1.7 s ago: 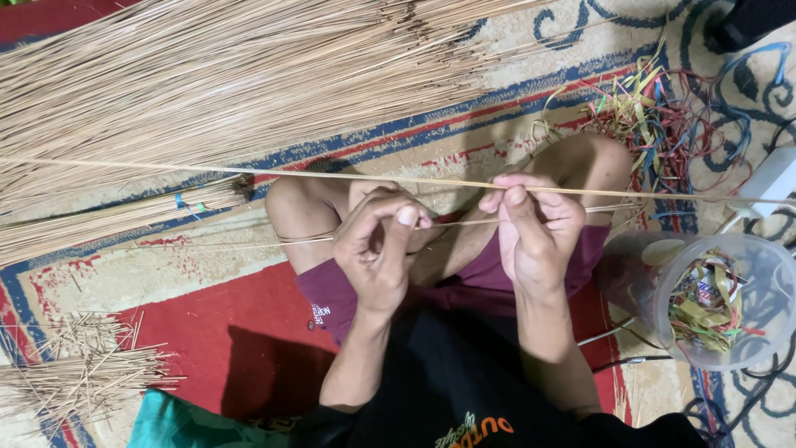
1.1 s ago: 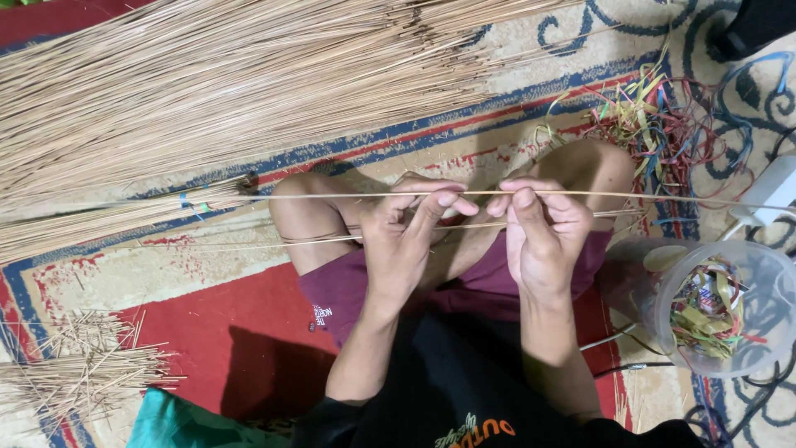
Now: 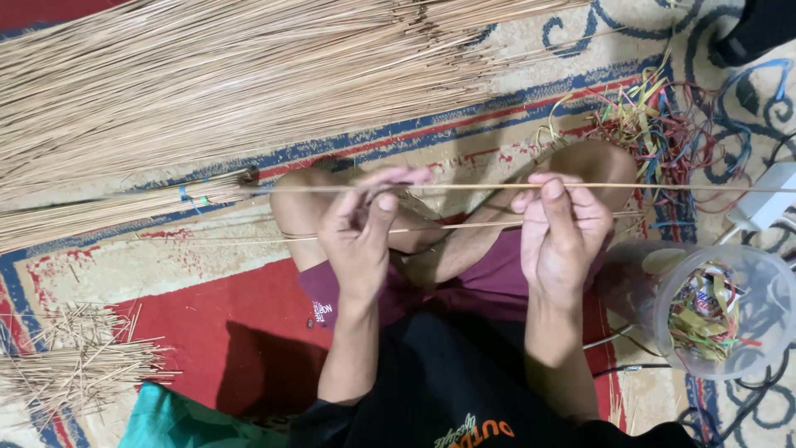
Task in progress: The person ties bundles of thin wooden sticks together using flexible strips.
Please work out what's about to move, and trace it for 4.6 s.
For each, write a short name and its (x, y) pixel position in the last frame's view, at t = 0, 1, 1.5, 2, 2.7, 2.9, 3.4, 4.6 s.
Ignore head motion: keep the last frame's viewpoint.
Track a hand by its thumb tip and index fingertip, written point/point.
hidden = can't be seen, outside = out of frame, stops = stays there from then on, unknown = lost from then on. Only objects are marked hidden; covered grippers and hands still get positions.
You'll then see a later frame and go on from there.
long thin wooden stick: (473, 185) (438, 194) (430, 196) (430, 191) (443, 189) (447, 196) (459, 209) (467, 200)
left hand: (401, 192)/(408, 167) (361, 190)/(378, 187) (379, 192)/(389, 193) (341, 185)/(356, 183) (389, 182)/(408, 185) (427, 195)/(423, 182) (448, 205)/(430, 211) (456, 213)/(449, 217)
right hand: (552, 184)/(540, 178) (497, 212)/(477, 192) (489, 207)/(484, 221) (503, 190)/(483, 184) (537, 185)/(514, 185) (533, 187)/(512, 189) (525, 202)/(502, 202) (527, 207)/(507, 199)

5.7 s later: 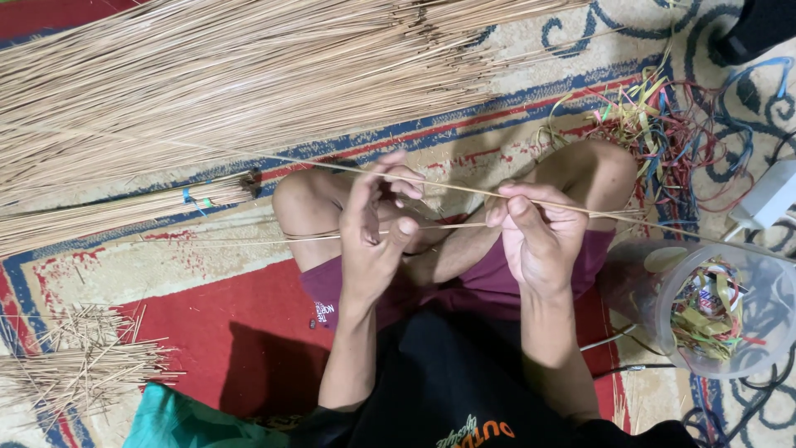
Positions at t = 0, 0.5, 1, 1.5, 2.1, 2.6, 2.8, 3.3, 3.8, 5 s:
long thin wooden stick: (454, 188) (432, 166) (433, 164) (441, 199) (416, 195) (419, 193) (410, 195) (411, 195) (417, 192) (426, 205)
left hand: (415, 216)/(400, 149) (348, 174)/(373, 171) (304, 180)/(329, 179) (402, 198)/(406, 200) (367, 192)/(378, 195) (382, 200)/(397, 199) (376, 200)/(388, 200) (369, 199)/(380, 206) (336, 194)/(352, 194) (394, 202)/(418, 202)
right hand: (510, 201)/(504, 190) (517, 188)/(540, 135) (543, 167)/(543, 111) (505, 198)/(488, 182) (463, 201)/(459, 152) (483, 186)/(471, 196) (479, 193)/(455, 171) (463, 193)/(453, 222) (507, 191)/(491, 142) (464, 205)/(460, 197)

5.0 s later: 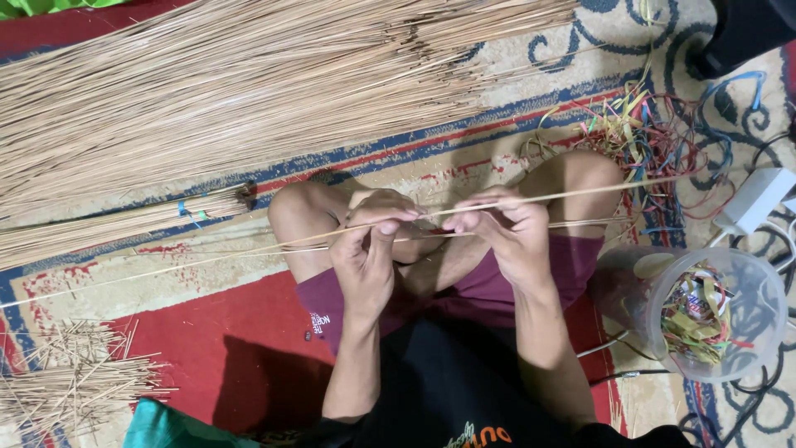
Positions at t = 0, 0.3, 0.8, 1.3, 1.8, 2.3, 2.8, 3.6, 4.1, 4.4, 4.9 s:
long thin wooden stick: (423, 215) (437, 208) (431, 208) (373, 217) (364, 213) (335, 215) (310, 227) (298, 249) (298, 241) (307, 226) (291, 232)
left hand: (392, 212)/(415, 212) (397, 206)/(404, 206) (404, 204)/(385, 204) (402, 206)/(383, 206) (390, 202)/(370, 198) (360, 206)/(355, 210) (399, 204)/(393, 210) (414, 228)/(409, 229) (407, 227)/(408, 228) (403, 215)/(391, 217) (404, 210)/(397, 215)
right hand: (459, 215)/(455, 207) (486, 204)/(474, 200) (494, 200)/(478, 195) (483, 198)/(474, 196) (496, 194)/(485, 189) (512, 203)/(488, 199) (474, 212)/(469, 209) (467, 219)/(453, 220) (472, 243)/(467, 219) (474, 223)/(468, 219) (474, 222)/(471, 224)

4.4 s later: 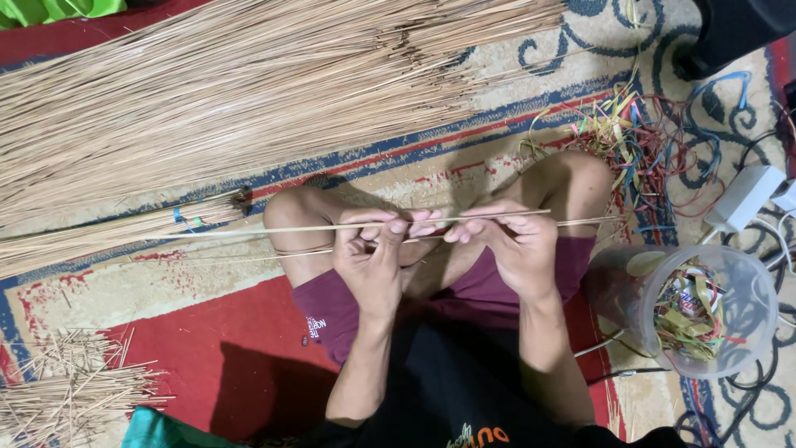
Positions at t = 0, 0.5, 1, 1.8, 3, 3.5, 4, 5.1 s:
long thin wooden stick: (298, 229) (282, 235) (278, 241) (282, 228) (273, 235) (379, 232) (395, 246) hidden
left hand: (393, 216)/(381, 219) (393, 211)/(387, 217) (387, 216)/(378, 223) (378, 211)/(372, 220) (420, 221)/(403, 222) (185, 257)/(176, 256) (362, 258)/(341, 219) (373, 192)/(379, 195)
right hand: (464, 223)/(457, 219) (464, 222)/(461, 224) (492, 210)/(480, 211) (500, 213)/(482, 207) (471, 227)/(467, 216) (613, 213)/(622, 199) (579, 228)/(582, 207) (400, 99)/(393, 94)

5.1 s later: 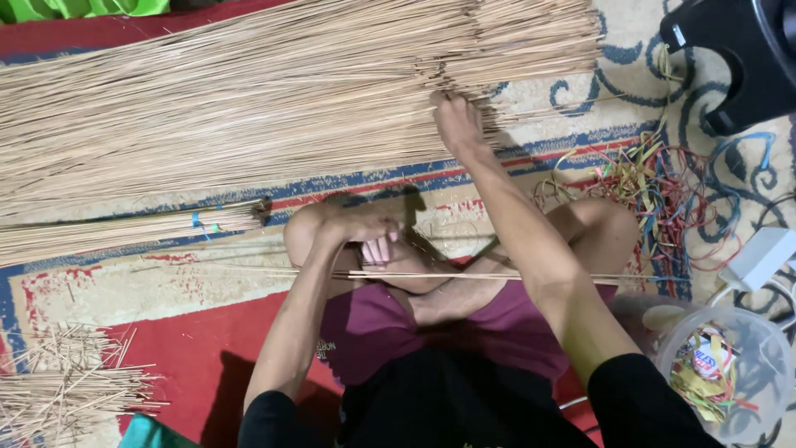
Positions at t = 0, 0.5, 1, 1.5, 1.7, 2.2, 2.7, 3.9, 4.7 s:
long thin wooden stick: hidden (420, 119) (477, 176) (559, 211) (555, 220) (624, 249) (639, 269) (608, 275) (586, 270)
left hand: (402, 208)/(406, 212) (366, 141)/(361, 129) (371, 171)/(403, 173) (426, 212)/(445, 215) (380, 220)/(405, 214) (438, 252)/(455, 250) (474, 289)/(477, 286) (441, 257)/(451, 270) (442, 265)/(454, 273)
right hand: (435, 117)/(429, 110) (488, 101)/(480, 94) (566, 162)/(558, 158) (567, 204)/(558, 204) (577, 208)/(564, 211) (527, 244)/(506, 243) (551, 266)/(528, 267) (506, 257)/(483, 256) (499, 253)/(497, 271)

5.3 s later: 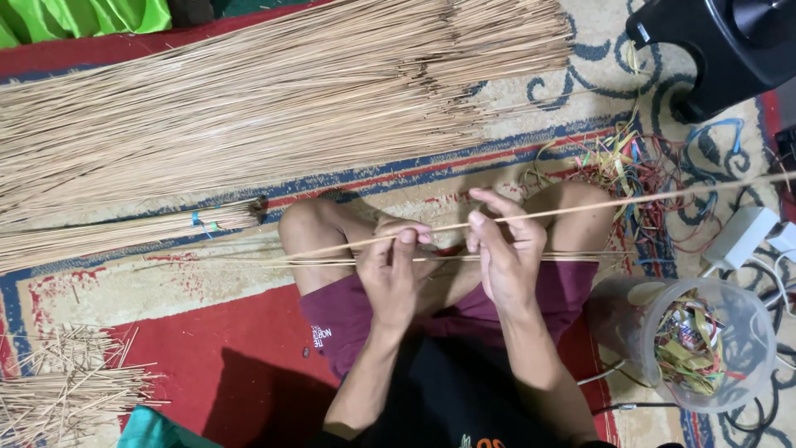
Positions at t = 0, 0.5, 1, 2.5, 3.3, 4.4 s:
long thin wooden stick: (535, 215) (534, 230) (458, 231) (443, 235) (434, 228) (393, 225)
left hand: (408, 227)/(428, 230) (413, 226)/(429, 228) (414, 230)/(428, 235) (399, 232)/(418, 237) (398, 225)/(423, 228) (377, 218)/(402, 221)
right hand: (469, 216)/(473, 193) (460, 227)/(459, 212) (469, 225)/(462, 211) (478, 228)/(471, 229) (477, 218)/(475, 223) (475, 211)/(466, 221)

